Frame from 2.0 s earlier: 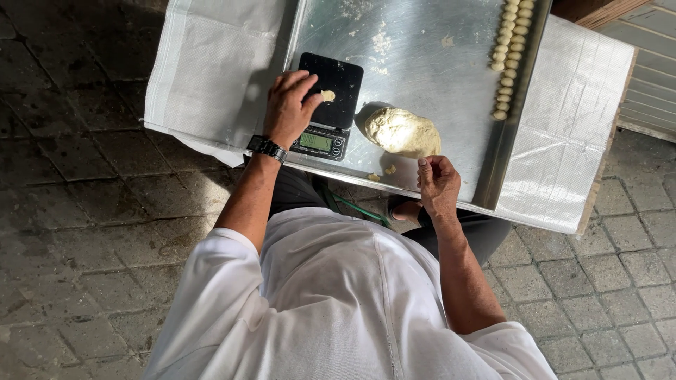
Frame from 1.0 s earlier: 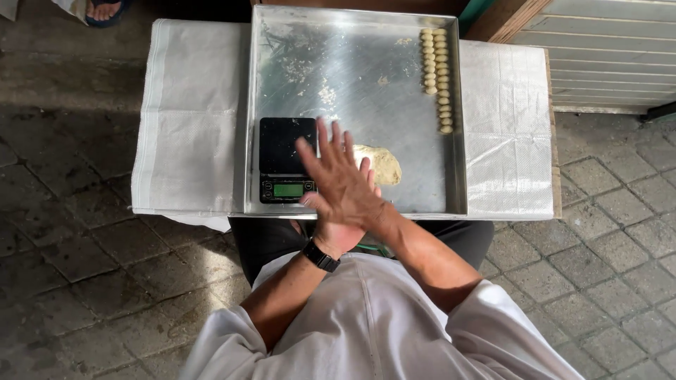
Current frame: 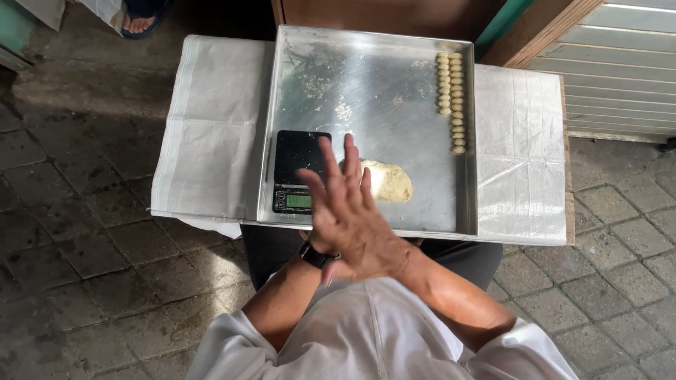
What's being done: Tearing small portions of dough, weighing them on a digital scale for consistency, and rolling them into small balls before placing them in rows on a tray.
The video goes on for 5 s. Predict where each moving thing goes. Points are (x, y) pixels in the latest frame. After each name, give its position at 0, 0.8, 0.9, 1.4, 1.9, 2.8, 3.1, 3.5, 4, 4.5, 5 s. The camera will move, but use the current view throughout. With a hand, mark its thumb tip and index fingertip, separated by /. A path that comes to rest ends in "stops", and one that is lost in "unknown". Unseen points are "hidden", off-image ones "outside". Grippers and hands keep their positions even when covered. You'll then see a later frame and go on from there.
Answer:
left hand: (301, 173)/(327, 136) (291, 170)/(323, 129) (306, 174)/(345, 138) (318, 183)/(369, 157) (287, 179)/(327, 136) (290, 179)/(325, 133) (309, 184)/(359, 148) (304, 208)/(346, 156) (297, 180)/(345, 135) (287, 176)/(326, 133) (291, 171)/(322, 131)
right hand: (315, 283)/(301, 185) (312, 290)/(302, 174) (306, 295)/(282, 216) (320, 229)/(322, 143) (330, 230)/(343, 155) (328, 251)/(327, 181) (326, 235)/(329, 158) (315, 255)/(303, 181) (324, 219)/(326, 148) (331, 227)/(336, 163) (309, 263)/(294, 183)

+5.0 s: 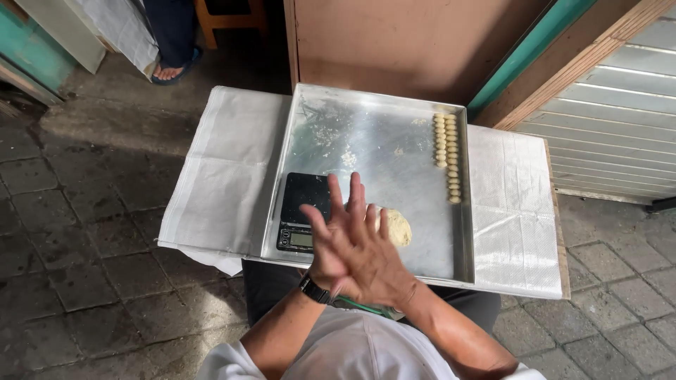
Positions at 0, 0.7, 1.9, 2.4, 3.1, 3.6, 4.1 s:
left hand: (303, 208)/(334, 174) (321, 206)/(362, 174) (319, 205)/(355, 172) (316, 199)/(360, 174) (312, 201)/(356, 176) (313, 203)/(348, 175) (318, 220)/(344, 183)
right hand: (317, 295)/(310, 218) (341, 246)/(350, 183) (324, 256)/(330, 184) (335, 263)/(341, 199) (335, 250)/(343, 185) (325, 281)/(330, 208) (319, 299)/(317, 230)

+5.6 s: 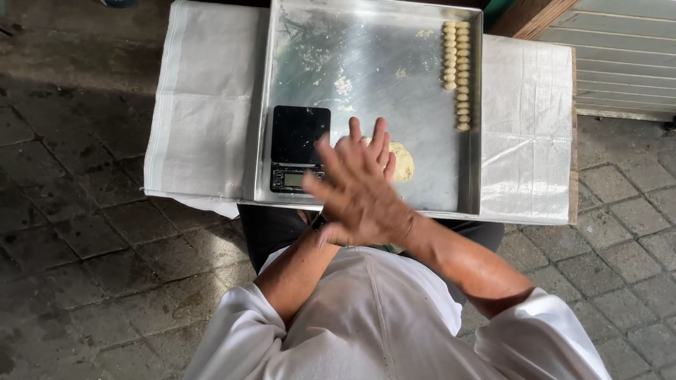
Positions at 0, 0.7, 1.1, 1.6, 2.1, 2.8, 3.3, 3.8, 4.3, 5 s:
small oval dough piece: hidden (357, 188) (369, 181) (419, 160) (437, 101) (444, 99) stops
left hand: (336, 142)/(364, 113) (315, 146)/(356, 123) (326, 138)/(367, 119) (421, 159)/(423, 154) (434, 103)/(435, 94) (438, 105)/(438, 98) (414, 92)/(417, 86) (362, 207)/(354, 207) (381, 203)/(375, 197) (385, 183)/(394, 179)
right hand: (315, 244)/(298, 178) (414, 136)/(389, 78) (364, 190)/(365, 170) (418, 164)/(423, 154) (427, 173)/(432, 162) (423, 176)/(425, 171) (424, 178)/(424, 173) (399, 176)/(405, 168) (398, 181)/(404, 171) (409, 192)/(410, 185)

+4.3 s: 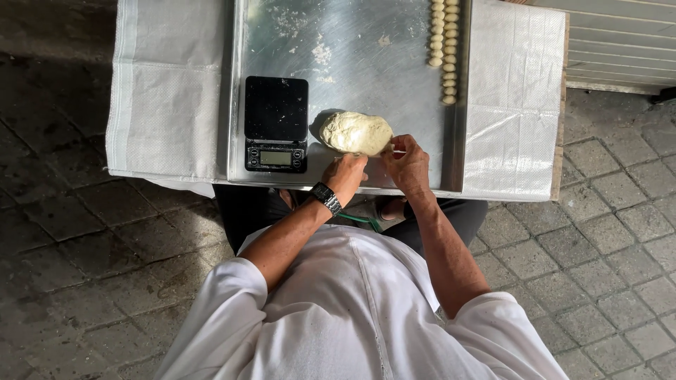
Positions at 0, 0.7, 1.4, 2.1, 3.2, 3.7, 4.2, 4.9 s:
small dough piece: hidden hidden hidden hidden hidden (261, 148) (247, 148) (287, 109)
left hand: (368, 176)/(361, 170) (372, 156)/(381, 152) (348, 172)/(346, 170) (309, 197)/(296, 164) (333, 174)/(338, 169) (270, 150)/(267, 141) (251, 148)/(249, 138) (277, 114)/(272, 99)
right hand: (385, 153)/(391, 143) (396, 165)/(398, 158) (383, 164)/(384, 159) (355, 161)/(354, 152) (326, 185)/(323, 153) (341, 171)/(343, 169) (350, 175)/(353, 171) (359, 170)/(356, 160)

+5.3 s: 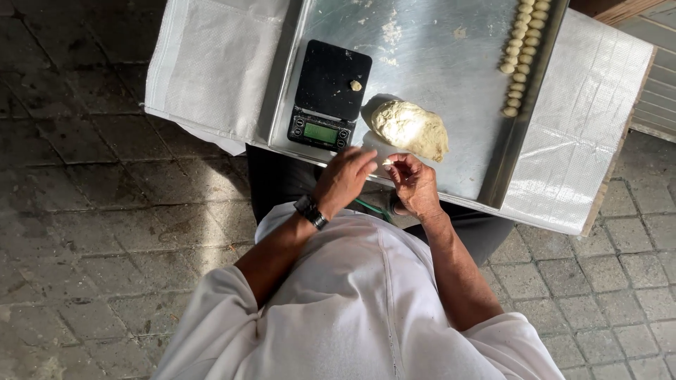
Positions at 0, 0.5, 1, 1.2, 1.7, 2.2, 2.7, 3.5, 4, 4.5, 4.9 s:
tiny dough scrap: (388, 163) (391, 159) (376, 171) (375, 171) (362, 130) (349, 86) (343, 108) stops
left hand: (372, 165)/(377, 153) (392, 162)/(391, 149) (375, 172)/(376, 165) (370, 172)/(372, 167) (340, 106)/(333, 104) (343, 78)/(345, 54) (269, 79)/(275, 67) (281, 77)/(287, 67) (285, 77)/(291, 66) (292, 79)/(298, 68) (362, 156)/(371, 142)
right hand: (385, 166)/(387, 160) (388, 161)/(389, 157) (377, 177)/(378, 170) (378, 175)/(377, 169) (387, 165)/(391, 159) (392, 162)/(390, 158) (388, 161)/(387, 159) (392, 167)/(386, 160) (390, 165)/(386, 160) (399, 158)/(395, 152) (381, 161)/(386, 155)

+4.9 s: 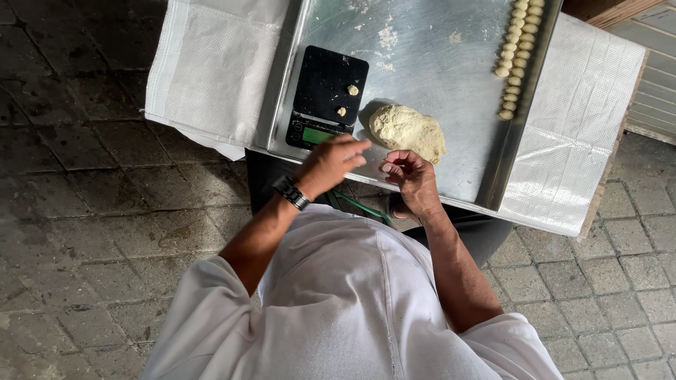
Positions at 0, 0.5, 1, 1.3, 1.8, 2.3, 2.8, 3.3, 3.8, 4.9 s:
small dough piece: (353, 91) (353, 91) (353, 91) (353, 91) (353, 91) (354, 90) (378, 130) hidden hidden hidden
left hand: (361, 159)/(370, 145) (369, 176)/(368, 175) (322, 88)/(327, 87) (347, 142)/(345, 138) (334, 112)/(340, 105) (349, 94)/(351, 90) (376, 134)/(380, 131) (408, 151)/(415, 114) (402, 123)/(432, 104) (379, 145)/(400, 96)
right hand: (379, 164)/(384, 158) (374, 175)/(386, 162) (395, 161)/(397, 157) (402, 161)/(401, 157) (404, 160)/(403, 157) (406, 159)/(406, 158) (420, 138)/(403, 142) (411, 158)/(423, 103) (407, 146)/(425, 95) (370, 265)/(381, 177)

